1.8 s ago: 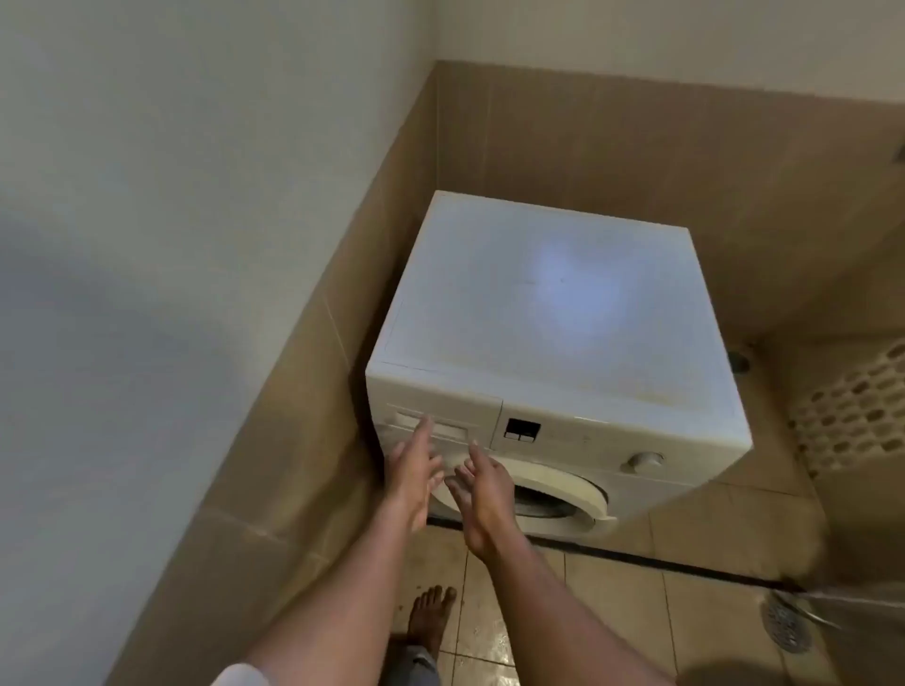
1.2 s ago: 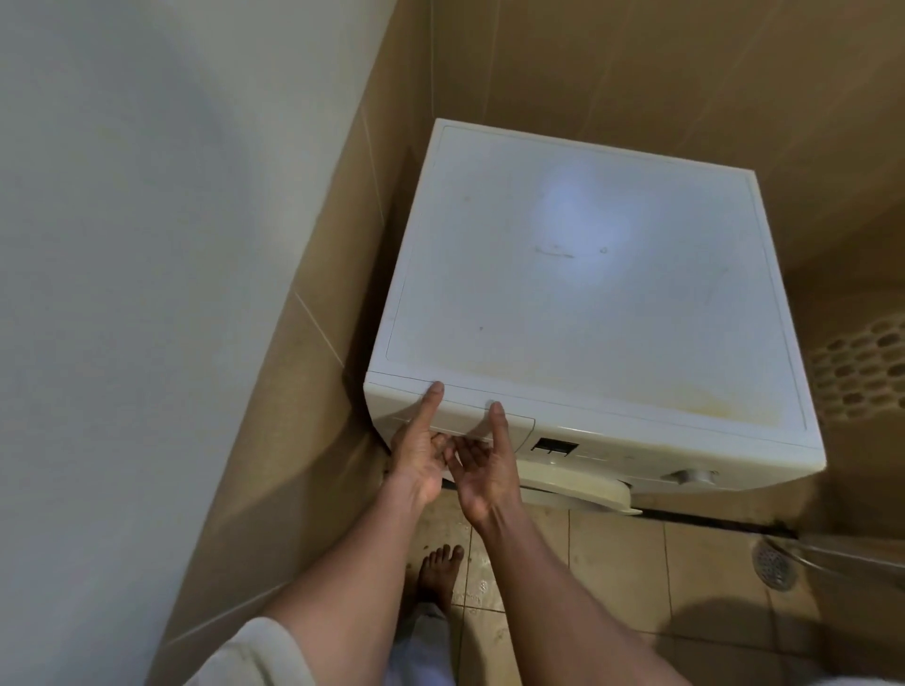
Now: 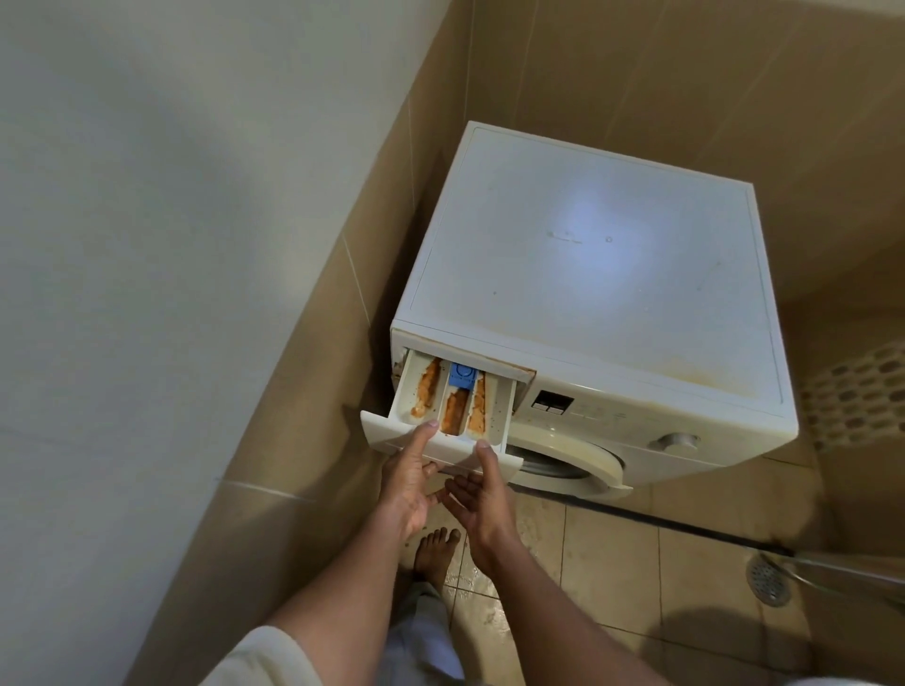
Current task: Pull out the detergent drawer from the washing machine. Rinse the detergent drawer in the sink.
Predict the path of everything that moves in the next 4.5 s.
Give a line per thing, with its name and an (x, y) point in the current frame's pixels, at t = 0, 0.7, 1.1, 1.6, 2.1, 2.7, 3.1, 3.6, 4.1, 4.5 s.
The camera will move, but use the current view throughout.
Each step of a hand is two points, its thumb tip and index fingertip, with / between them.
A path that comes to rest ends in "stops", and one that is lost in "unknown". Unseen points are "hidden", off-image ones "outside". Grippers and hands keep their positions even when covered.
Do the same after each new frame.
white detergent drawer with blue insert: (450, 405) (444, 413) (439, 408) (439, 416) (461, 499) outside outside hidden hidden hidden
left hand: (442, 431)/(434, 433) (440, 442)/(434, 444) (437, 446)/(433, 446) (436, 462)/(436, 457) (429, 578)/(437, 543) outside outside outside unknown
right hand: (476, 448)/(460, 456) (443, 417)/(453, 385) (444, 429)/(460, 380) (444, 434)/(457, 395) (494, 534)/(506, 490) outside outside unknown

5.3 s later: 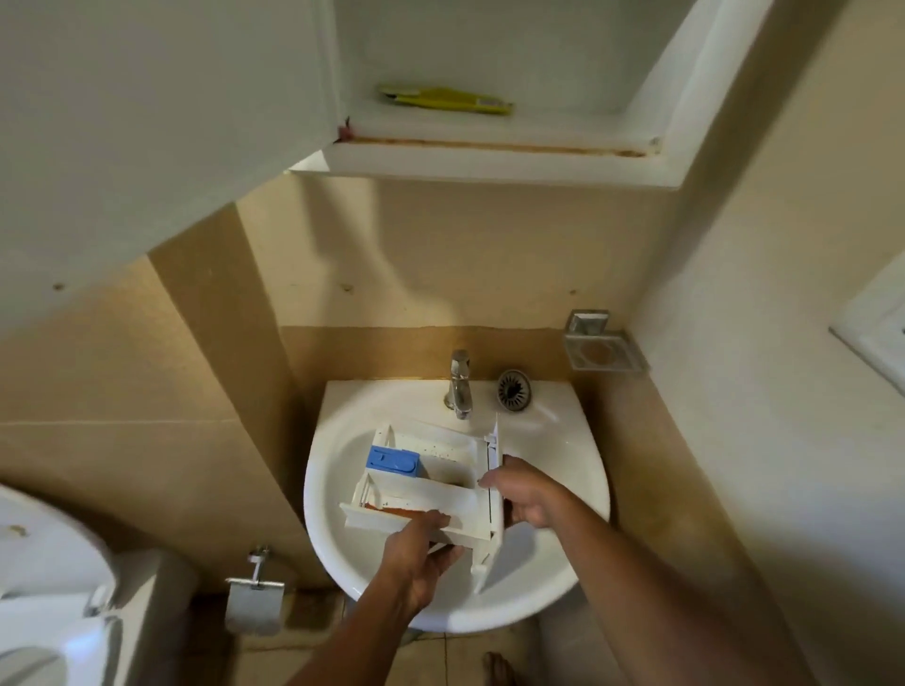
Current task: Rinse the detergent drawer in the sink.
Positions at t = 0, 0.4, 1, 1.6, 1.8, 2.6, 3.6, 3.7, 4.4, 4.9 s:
white detergent drawer with blue insert: (434, 485) (448, 480) (442, 474) (451, 487) (449, 490) (444, 472) (467, 496) (466, 500) (498, 466) (460, 473)
left hand: (451, 527)/(444, 515) (472, 518)/(463, 511) (457, 512)/(451, 505) (458, 519)/(467, 526) (453, 518)/(463, 529) (447, 504)/(450, 503) (424, 476)/(430, 480) (442, 474)/(434, 480) (444, 429)/(429, 398) (447, 409)/(418, 383)
right hand: (483, 488)/(480, 482) (480, 383)/(499, 397) (479, 356)/(474, 355) (476, 355)/(472, 359) (474, 353)/(471, 358) (463, 391)/(479, 388) (520, 490)/(524, 493) (515, 502)/(517, 512) (501, 506)/(519, 500) (475, 522)/(471, 514)

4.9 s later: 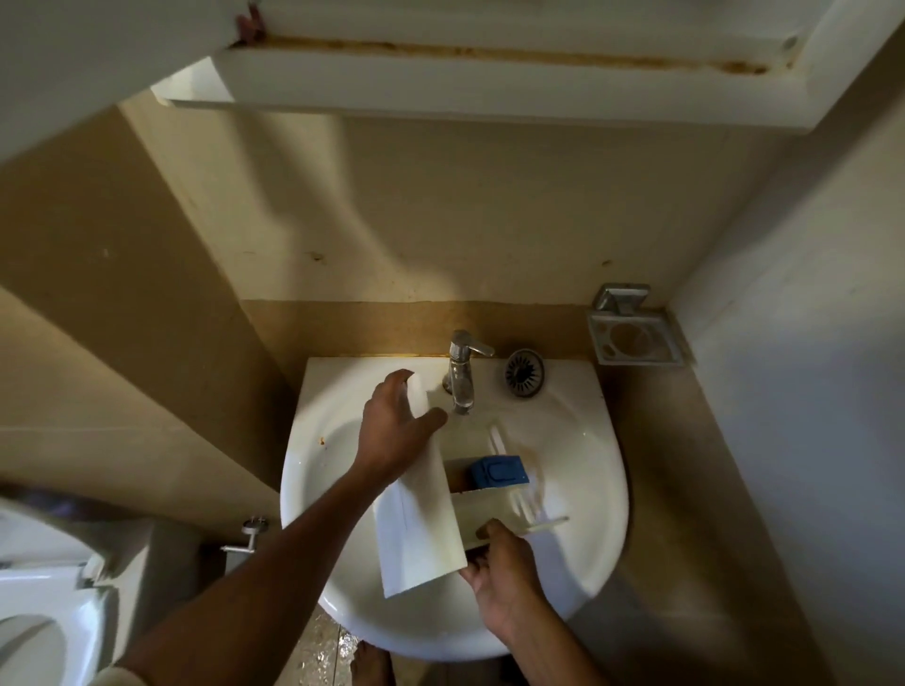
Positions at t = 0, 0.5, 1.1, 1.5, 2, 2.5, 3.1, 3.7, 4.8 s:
white detergent drawer with blue insert: (457, 484) (458, 514) (451, 495) (444, 495) (445, 471) (467, 509) (461, 479) (454, 491) (515, 477)
left hand: (442, 410)/(408, 372) (397, 406)/(405, 436) (394, 505)/(395, 506) (405, 545)/(410, 525) (475, 500)/(448, 485) (340, 510)/(400, 510) (428, 506)/(428, 490) (424, 529)/(418, 508) (503, 492)/(498, 490)
right hand: (473, 540)/(469, 528) (511, 543)/(503, 539) (493, 476)/(495, 475) (472, 458)/(482, 459) (494, 468)/(497, 461) (519, 474)/(507, 457) (486, 411)/(489, 406) (495, 414)/(492, 414) (510, 440)/(532, 423)

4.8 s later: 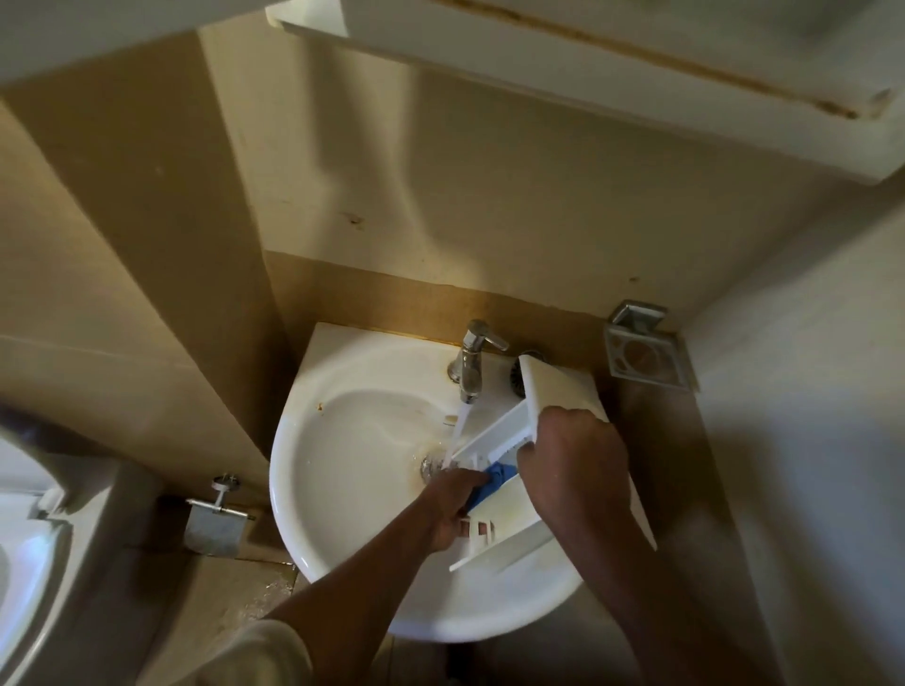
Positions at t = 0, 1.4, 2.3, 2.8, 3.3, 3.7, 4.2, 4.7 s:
white detergent drawer with blue insert: (515, 471) (447, 471) (437, 473) (442, 469) stops
left hand: (496, 484)/(490, 482) (403, 445)/(401, 467) (400, 435)/(392, 454) (400, 429)/(400, 440) (387, 433)/(392, 441) stops
right hand: (523, 433)/(545, 420) (500, 458)/(500, 446) (479, 435)/(459, 418) (475, 440)/(469, 439) (439, 404)/(443, 402) (471, 462)/(464, 463) (439, 470)/(442, 467) (467, 426)/(463, 435)

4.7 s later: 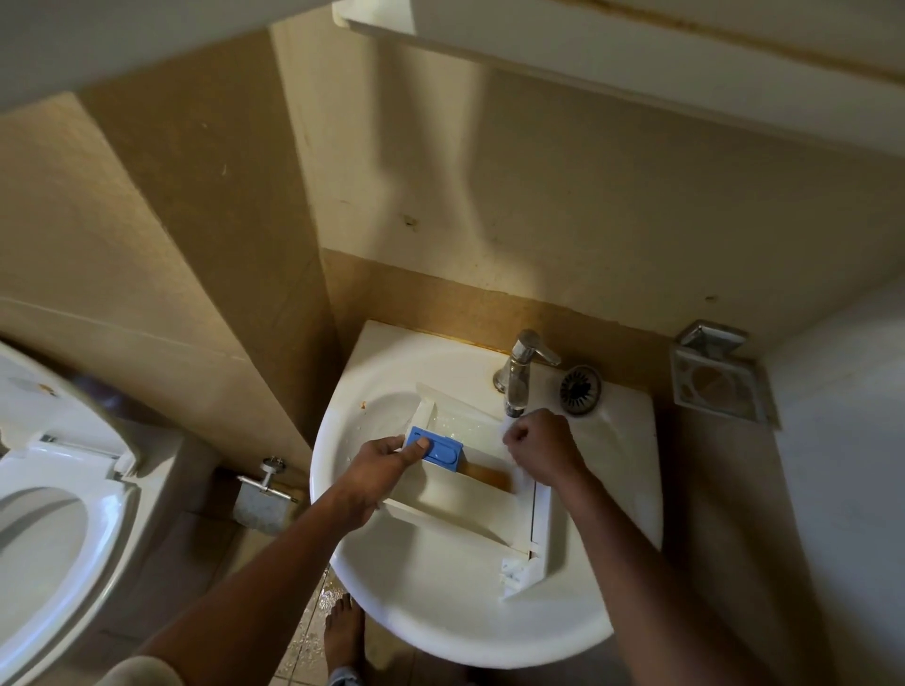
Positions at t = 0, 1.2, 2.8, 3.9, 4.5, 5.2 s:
white detergent drawer with blue insert: (475, 478) (535, 487) (474, 498) (523, 462) (503, 445) (464, 472)
left hand: (425, 436)/(431, 447) (471, 461)/(481, 473) (500, 398)/(475, 425) (474, 419)/(468, 424) (453, 400)/(443, 409) (417, 440)/(416, 431)
right hand: (510, 441)/(505, 449) (605, 503)/(605, 493) (492, 495)/(485, 489) (608, 464)/(617, 480) (580, 433)/(588, 450) (535, 496)/(537, 503)

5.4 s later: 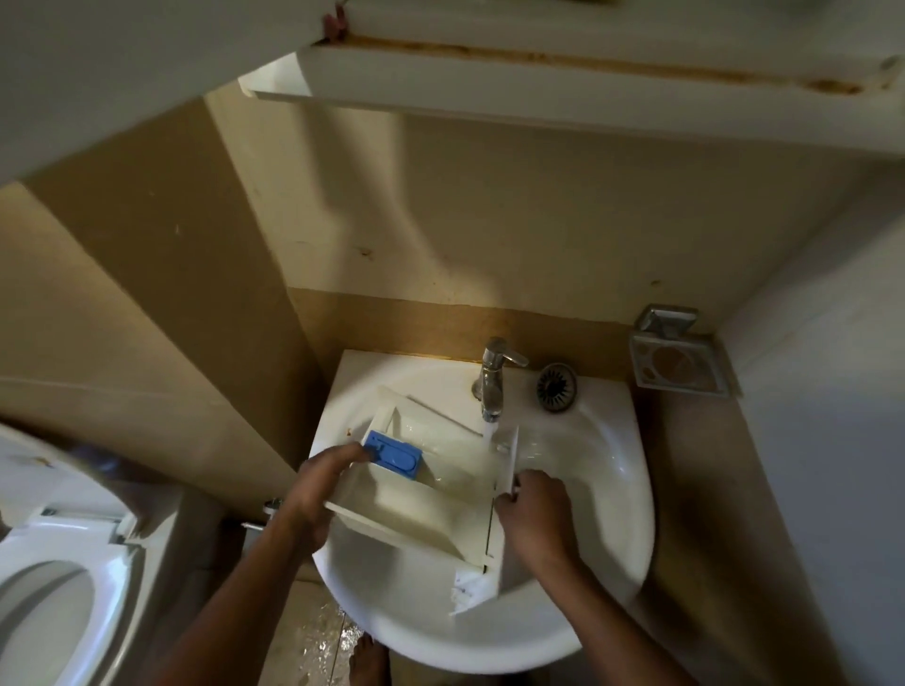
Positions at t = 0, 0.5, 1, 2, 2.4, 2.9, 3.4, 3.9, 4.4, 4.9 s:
white detergent drawer with blue insert: (431, 488) (441, 490) (464, 499) (488, 524) (482, 507) (492, 474) (493, 473) (442, 503) (439, 533) (422, 481)
left hand: (383, 456)/(385, 455) (392, 454)/(393, 457) (405, 433)/(408, 438) (367, 438)/(404, 493) (435, 504)/(438, 487) (446, 461)/(436, 451) (445, 460)/(436, 449) (390, 534)/(404, 493) (394, 549)/(391, 529) (423, 543)/(404, 509)
right hand: (511, 498)/(514, 506) (525, 496)/(528, 502) (545, 515)/(555, 520) (493, 463)/(483, 454) (496, 431)/(500, 436) (532, 401)/(520, 393) (529, 396)/(518, 388) (498, 446)/(511, 410) (477, 514)/(459, 491) (474, 466)/(484, 429)

